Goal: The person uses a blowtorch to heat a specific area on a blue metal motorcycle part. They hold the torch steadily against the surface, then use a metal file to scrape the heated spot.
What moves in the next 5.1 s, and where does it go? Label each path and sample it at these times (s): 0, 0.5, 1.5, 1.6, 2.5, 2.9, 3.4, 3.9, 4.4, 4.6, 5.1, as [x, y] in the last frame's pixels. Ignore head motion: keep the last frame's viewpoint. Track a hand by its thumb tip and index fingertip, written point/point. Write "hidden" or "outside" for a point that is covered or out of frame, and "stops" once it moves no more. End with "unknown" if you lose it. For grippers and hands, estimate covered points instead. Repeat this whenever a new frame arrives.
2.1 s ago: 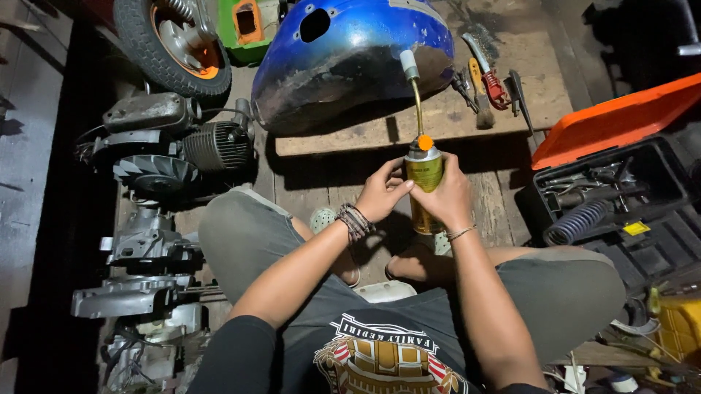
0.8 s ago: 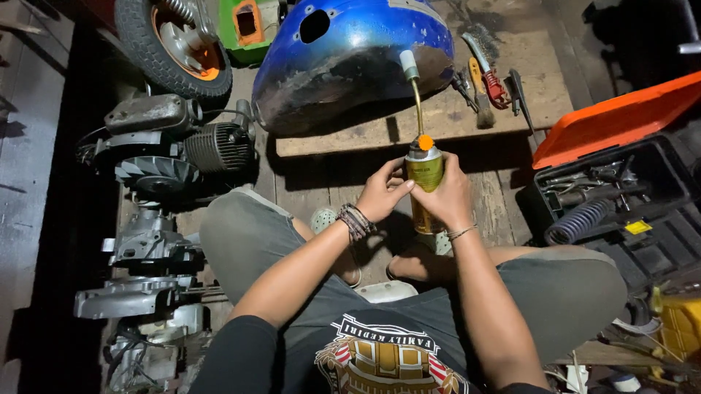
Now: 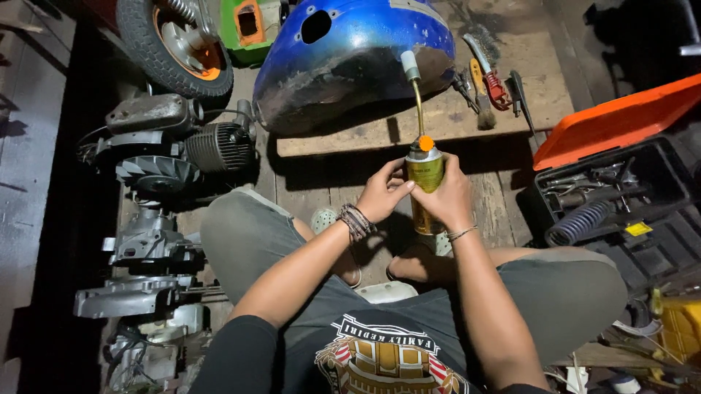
blowtorch with yellow gas canister: [425, 167] [420, 167] [325, 140] [322, 137] [338, 152] [339, 155] stops
left hand: [416, 183]/[405, 159] [417, 179]/[403, 158] [343, 157]/[322, 135] [342, 153]/[319, 134] [355, 168]/[334, 150] [357, 169]/[335, 153] [356, 168]/[334, 152] [356, 168]/[335, 152] [358, 171]/[334, 157] stops
right hand: [411, 187]/[438, 157] [409, 184]/[434, 158] [464, 109]/[480, 100] [462, 139]/[477, 127] [464, 156]/[478, 146] [461, 159]/[475, 148] [459, 157]/[473, 149] [461, 156]/[470, 132] [463, 148]/[478, 137] [499, 112]/[507, 118] [470, 128]/[472, 133]

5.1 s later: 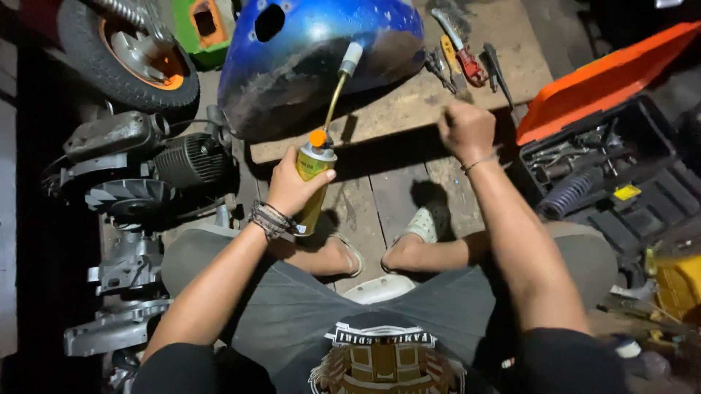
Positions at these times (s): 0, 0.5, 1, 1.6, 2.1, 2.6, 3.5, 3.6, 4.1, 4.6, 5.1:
blowtorch with yellow gas canister: [315, 161] [315, 163] [341, 171] [359, 172] [361, 174] [361, 174] [359, 171] [359, 169] [360, 170] [365, 171] [367, 171]
left hand: [337, 173]/[308, 163] [335, 177]/[307, 165] [359, 183]/[333, 169] [379, 181]/[349, 163] [382, 181]/[351, 165] [380, 181]/[351, 166] [380, 175]/[351, 159] [380, 176]/[351, 160] [380, 177]/[351, 160] [386, 178]/[355, 161] [388, 178]/[357, 161]
right hand: [448, 112]/[450, 117] [432, 88]/[440, 93] [442, 73]/[454, 73] [442, 109]/[451, 103] [442, 124]/[454, 112] [455, 96]/[469, 89] [448, 109]/[454, 100] [447, 111]/[454, 102] [444, 115]/[451, 103] [448, 113]/[457, 101] [506, 112]/[517, 106]

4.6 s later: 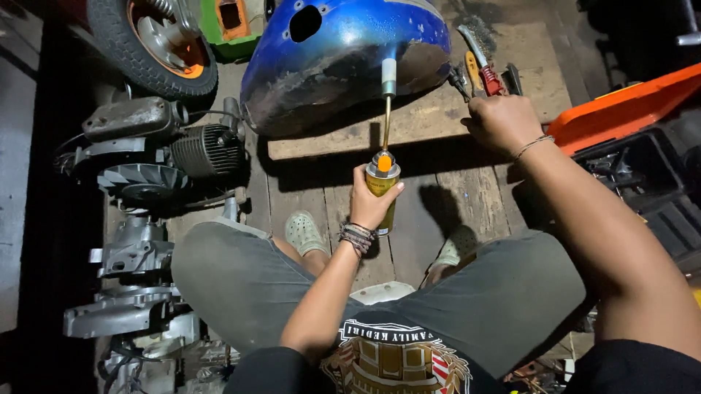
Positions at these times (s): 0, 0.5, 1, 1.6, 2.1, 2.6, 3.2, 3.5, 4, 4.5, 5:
wire brush with red handle: [483, 62] [483, 62] [483, 62] [482, 37] [517, 4] [452, 24] [417, 23] [414, 32] [444, 37] [440, 40] [434, 40]
right hand: [468, 126]/[478, 116] [524, 131]/[535, 125] [520, 113]/[532, 107] [492, 85]/[500, 89] [530, 47]/[533, 47] [462, 77]/[471, 63] [432, 82]/[439, 85] [432, 85]/[440, 87] [450, 86]/[458, 88] [447, 92]/[454, 91] [446, 91]/[454, 90]

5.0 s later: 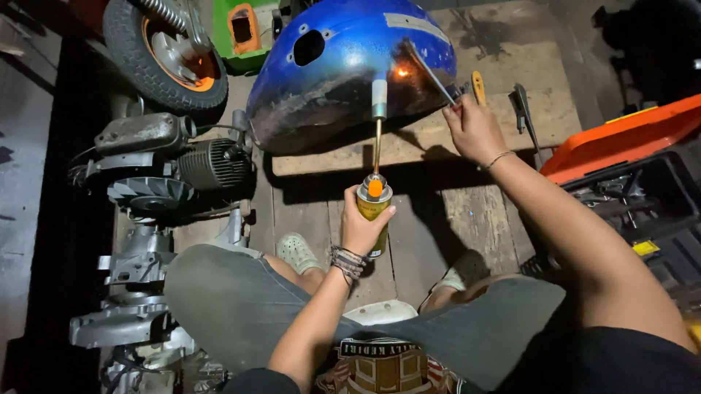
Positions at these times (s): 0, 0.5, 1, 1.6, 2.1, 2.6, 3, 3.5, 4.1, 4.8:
wire brush with red handle: [430, 74] [440, 76] [439, 76] [423, 81] [450, 85] [451, 86] [449, 88] [454, 84] [459, 84] [506, 94]
right hand: [448, 114]/[456, 113] [448, 111]/[458, 112] [444, 114]/[454, 112] [434, 120]/[445, 119] [448, 125]/[457, 122] [450, 125]/[460, 123] [454, 127]/[462, 123] [457, 123]/[466, 121] [457, 123]/[467, 123] [510, 126]/[521, 128]

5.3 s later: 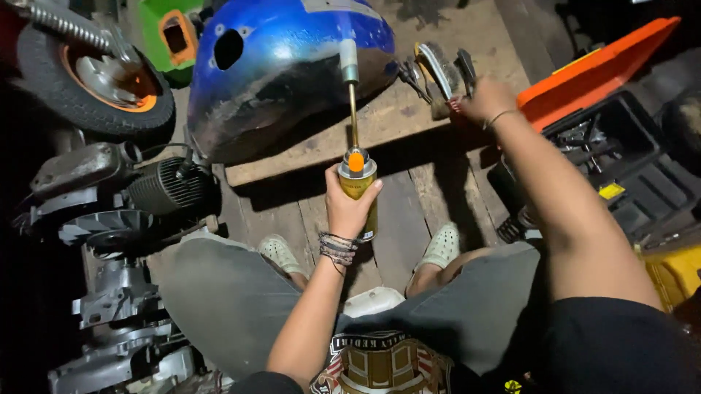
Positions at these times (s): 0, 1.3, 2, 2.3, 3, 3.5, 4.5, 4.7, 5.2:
blowtorch with yellow gas canister: [357, 176] [353, 169] [354, 168] [350, 175] [333, 194] [318, 194] [324, 199] [326, 195] [319, 194]
wire brush with red handle: [441, 79] [451, 94] stops
long flat metal file: hidden hidden hidden hidden [403, 165] [375, 169] [391, 123] [380, 118] [361, 123]
left hand: [381, 184]/[347, 167] [374, 174]/[343, 160] [376, 174]/[343, 159] [373, 181]/[339, 164] [356, 203]/[322, 183] [343, 202]/[309, 185] [346, 208]/[315, 190] [346, 204]/[318, 187] [339, 202]/[312, 185]
right hand: [459, 104]/[471, 94] outside unknown

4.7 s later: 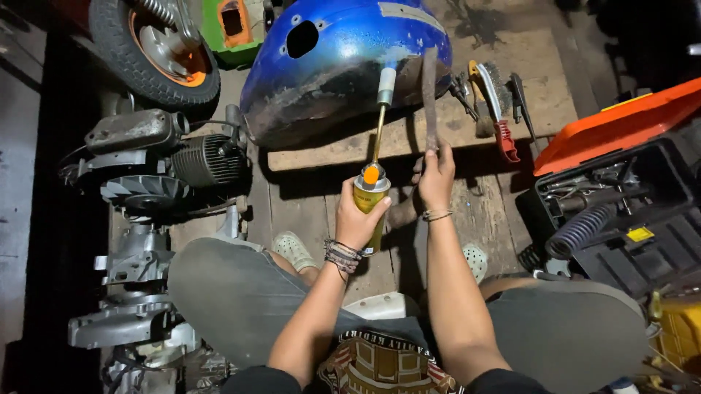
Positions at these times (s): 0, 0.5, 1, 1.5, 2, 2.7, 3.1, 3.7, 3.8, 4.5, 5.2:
blowtorch with yellow gas canister: [371, 189] [366, 186] [366, 187] [363, 186] [360, 182] [355, 183] [351, 184] [333, 180] [331, 182] [327, 177] [318, 178]
long flat metal file: [430, 125] [413, 126] [407, 124] [406, 120] [409, 117] [421, 113] [405, 116] [398, 116] [400, 115] [387, 111] [403, 111]
left hand: [390, 200]/[364, 180] [385, 197]/[359, 177] [385, 198]/[358, 178] [382, 197]/[357, 177] [379, 194]/[353, 175] [375, 193]/[350, 176] [371, 191]/[347, 175] [348, 188]/[335, 176] [348, 189]/[331, 175] [337, 182]/[325, 171] [330, 181]/[312, 170]
right hand: [433, 150]/[432, 137] [419, 152]/[424, 132] [415, 153]/[425, 133] [416, 150]/[426, 129] [421, 148]/[428, 123] [416, 148]/[423, 126] [414, 150]/[422, 125] [400, 154]/[411, 124] stops

